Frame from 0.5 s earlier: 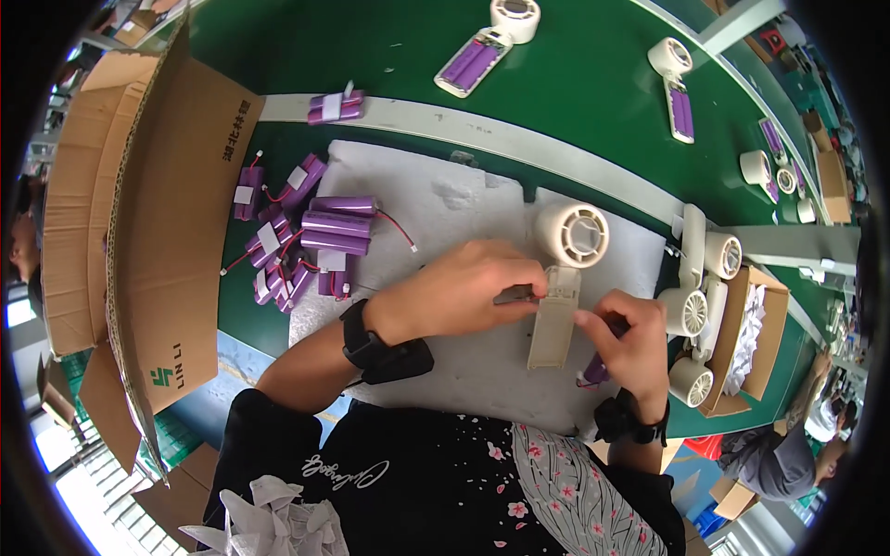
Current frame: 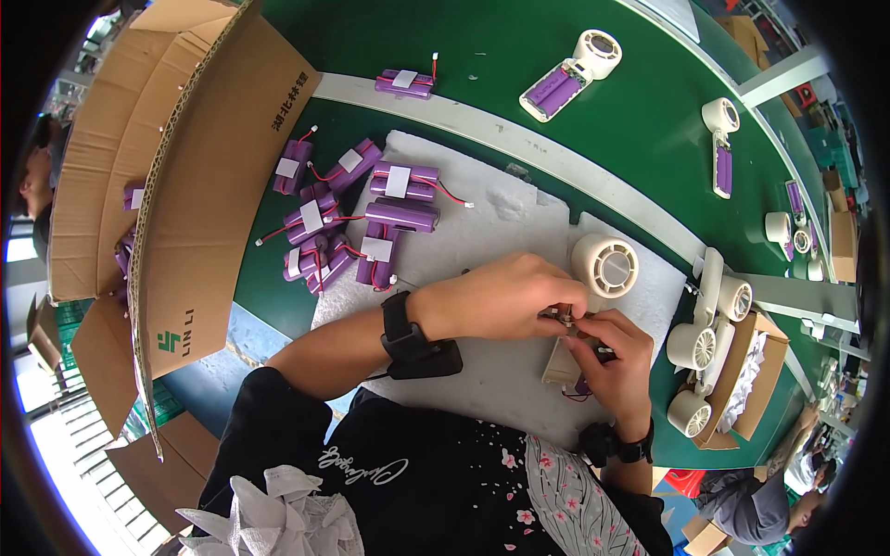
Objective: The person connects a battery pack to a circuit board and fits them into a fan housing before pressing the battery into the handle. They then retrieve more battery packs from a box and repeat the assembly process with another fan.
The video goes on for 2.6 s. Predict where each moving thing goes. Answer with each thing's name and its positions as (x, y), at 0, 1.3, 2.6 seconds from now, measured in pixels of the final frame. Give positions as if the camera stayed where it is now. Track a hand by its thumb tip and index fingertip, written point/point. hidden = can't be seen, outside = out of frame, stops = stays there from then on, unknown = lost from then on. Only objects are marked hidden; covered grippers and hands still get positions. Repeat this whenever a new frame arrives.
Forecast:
left hand: (556, 337)/(570, 314) (514, 335)/(557, 314) (556, 342)/(587, 321)

